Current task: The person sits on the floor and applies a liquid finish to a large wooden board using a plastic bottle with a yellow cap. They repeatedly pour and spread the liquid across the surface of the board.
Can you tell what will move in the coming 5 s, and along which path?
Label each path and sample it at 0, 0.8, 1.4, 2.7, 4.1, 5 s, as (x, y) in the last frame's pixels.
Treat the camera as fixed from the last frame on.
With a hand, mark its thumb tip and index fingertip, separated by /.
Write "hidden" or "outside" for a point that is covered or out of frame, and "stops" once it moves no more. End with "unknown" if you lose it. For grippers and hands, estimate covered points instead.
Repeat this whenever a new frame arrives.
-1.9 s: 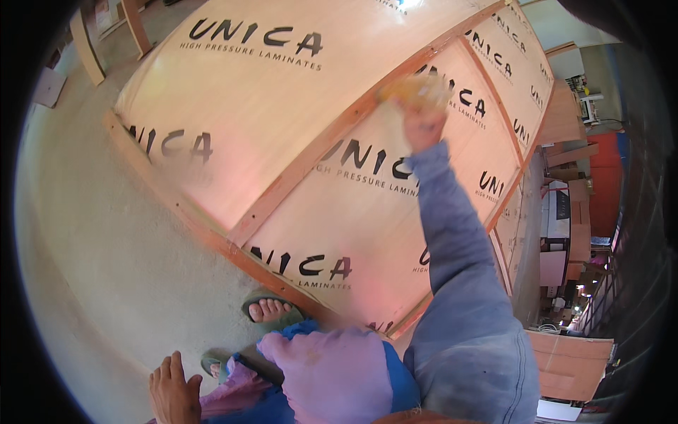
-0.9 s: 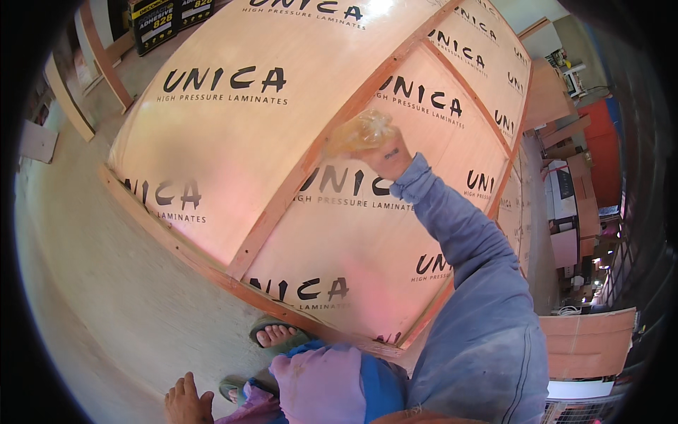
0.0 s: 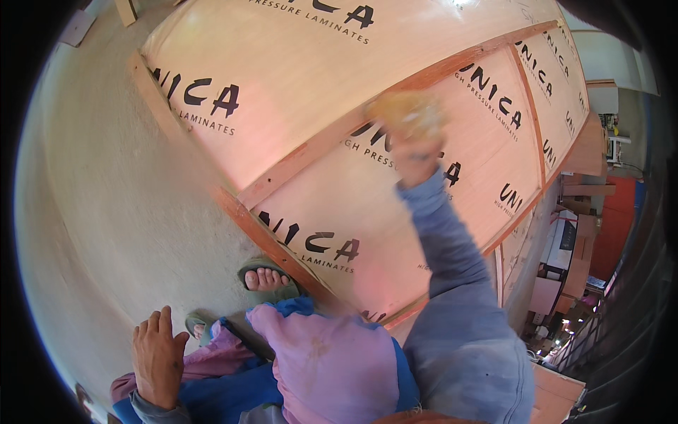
clear plastic bottle of amber liquid: (408, 112) (420, 115) (389, 126) (453, 129) (358, 149) (438, 104)
left hand: (181, 340)/(163, 310) (189, 358)/(166, 328) (195, 339)/(183, 315) (97, 230)/(100, 220) (157, 334)/(142, 313) (157, 347)/(143, 325)
right hand: (383, 127)/(386, 110) (384, 121)/(401, 100) (365, 130)/(384, 107) (432, 122)/(445, 108) (335, 146)/(346, 128) (408, 105)/(426, 95)

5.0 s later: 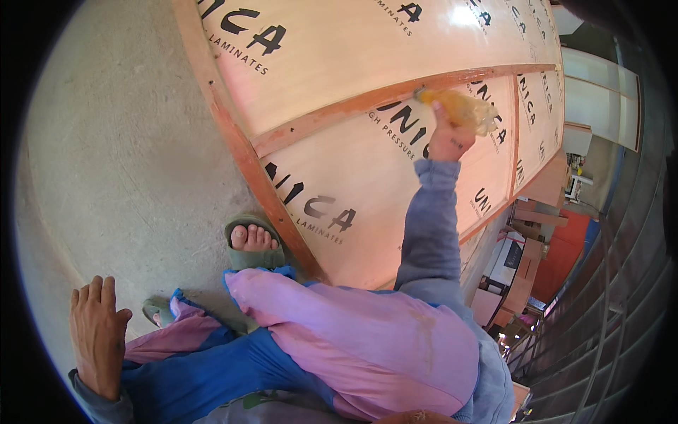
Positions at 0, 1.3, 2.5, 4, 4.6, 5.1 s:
clear plastic bottle of amber liquid: (460, 108) (468, 101) (393, 128) (385, 117) (314, 136) (377, 103)
left hand: (117, 312)/(103, 281) (118, 314)/(104, 284) (120, 313)/(105, 283) (129, 321)/(112, 291) (135, 309)/(121, 303) (136, 312)/(119, 285)
right hand: (435, 101)/(451, 98) (436, 95)/(451, 89) (365, 122)/(386, 102) (351, 113)/(369, 100) (276, 156)/(293, 116) (342, 106)/(354, 97)

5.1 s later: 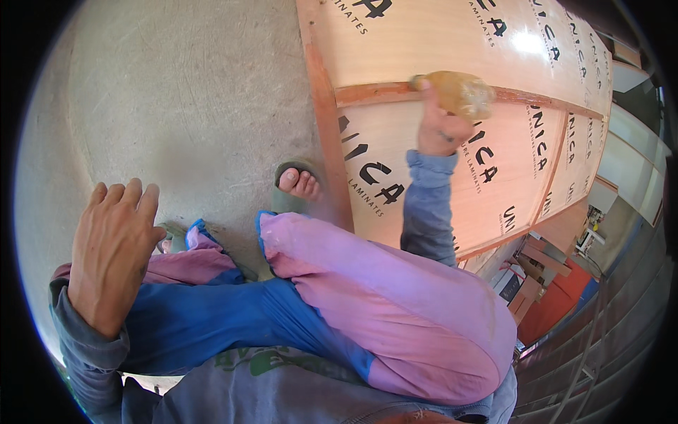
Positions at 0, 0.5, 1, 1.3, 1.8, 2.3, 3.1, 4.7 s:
clear plastic bottle of amber liquid: (456, 92) (481, 94) (462, 100) (424, 127) (397, 125) (382, 138) (414, 116) (506, 112)
left hand: (152, 230)/(142, 195) (146, 233)/(137, 197) (148, 236)/(137, 202) (150, 227)/(143, 191) (150, 230)/(141, 191) (153, 220)/(146, 183) (154, 226)/(141, 217) (148, 233)/(140, 207)
right hand: (424, 84)/(437, 81) (449, 83)/(457, 82) (435, 90)/(458, 82) (417, 107)/(434, 103) (380, 124)/(410, 96) (363, 130)/(391, 104) (376, 114)/(401, 88) (474, 103)/(490, 100)

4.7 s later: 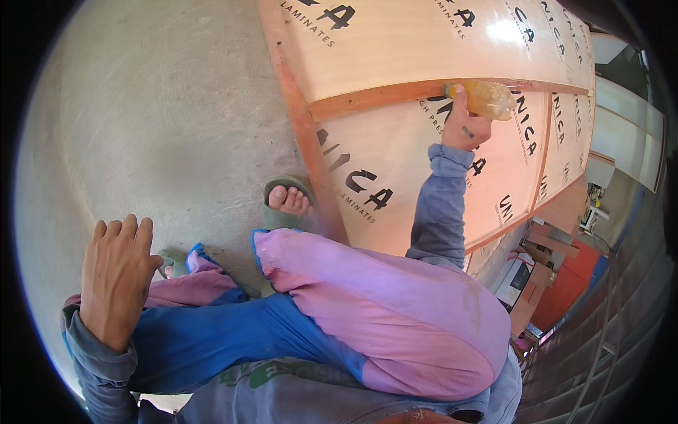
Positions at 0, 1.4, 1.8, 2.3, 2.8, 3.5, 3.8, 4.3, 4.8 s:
clear plastic bottle of amber liquid: (483, 99) (402, 117) (333, 101) outside hidden outside outside outside outside
left hand: (150, 259)/(140, 235) (162, 250)/(158, 249) (238, 295)/(235, 270) (255, 289)/(246, 265) (225, 280)/(217, 258) (168, 258)/(167, 240) (160, 252)/(155, 232) (166, 255)/(161, 229) (163, 265)/(159, 247)
right hand: (449, 96)/(466, 90) (370, 117)/(389, 96) (310, 114)/(314, 86) outside unknown

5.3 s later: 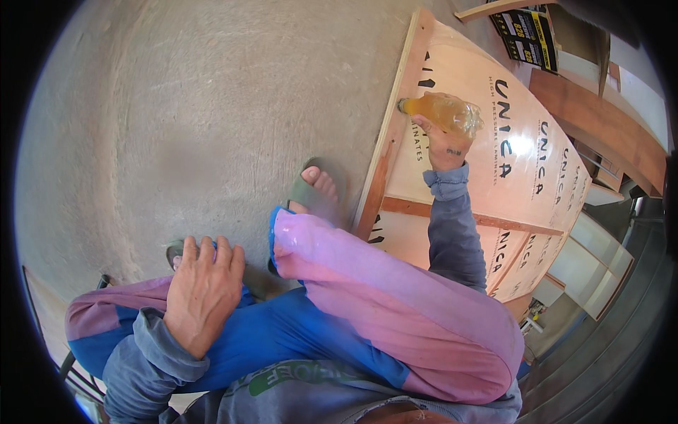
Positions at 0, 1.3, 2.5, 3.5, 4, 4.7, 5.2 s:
clear plastic bottle of amber liquid: (443, 111) (458, 45) (462, 75) (447, 117) (432, 145) (424, 157) (418, 204)
left hand: (226, 272)/(225, 255) (221, 224)/(223, 214) (224, 240)/(227, 214) (222, 237)/(224, 216) (228, 240)/(232, 221) (227, 241)/(232, 216) (226, 254)/(232, 224)
right hand: (416, 108)/(433, 96) (430, 51)/(444, 39) (438, 85)/(458, 62) (416, 123)/(448, 93) (403, 148)/(427, 118) (402, 169)/(419, 132) (397, 209)/(410, 179)

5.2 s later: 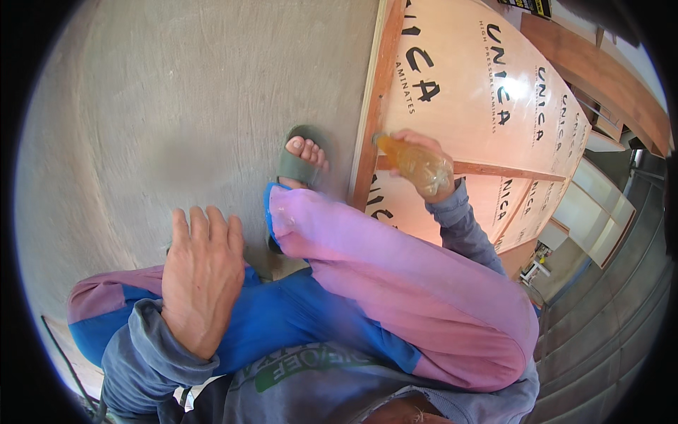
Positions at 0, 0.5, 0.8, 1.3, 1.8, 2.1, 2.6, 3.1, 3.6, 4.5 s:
clear plastic bottle of amber liquid: (414, 162) (413, 189) (412, 168) (430, 118) (428, 136) (399, 203) (424, 147) (413, 151) (437, 92) (437, 3)
left hand: (221, 251)/(221, 218) (214, 248)/(213, 225) (222, 246)/(220, 222) (215, 255)/(218, 221) (218, 251)/(218, 225) (215, 253)/(213, 228) (216, 261)/(215, 227) (208, 254)/(206, 220) (212, 257)/(210, 221) (201, 246)/(194, 225)
right hand: (392, 169)/(403, 137) (390, 196)/(403, 166) (395, 181)/(407, 145) (404, 127)/(421, 94) (401, 143)/(421, 108) (388, 212)/(383, 182) (402, 159)/(417, 124) (395, 156)/(400, 128) (412, 99)/(428, 63) (406, 14)/outside

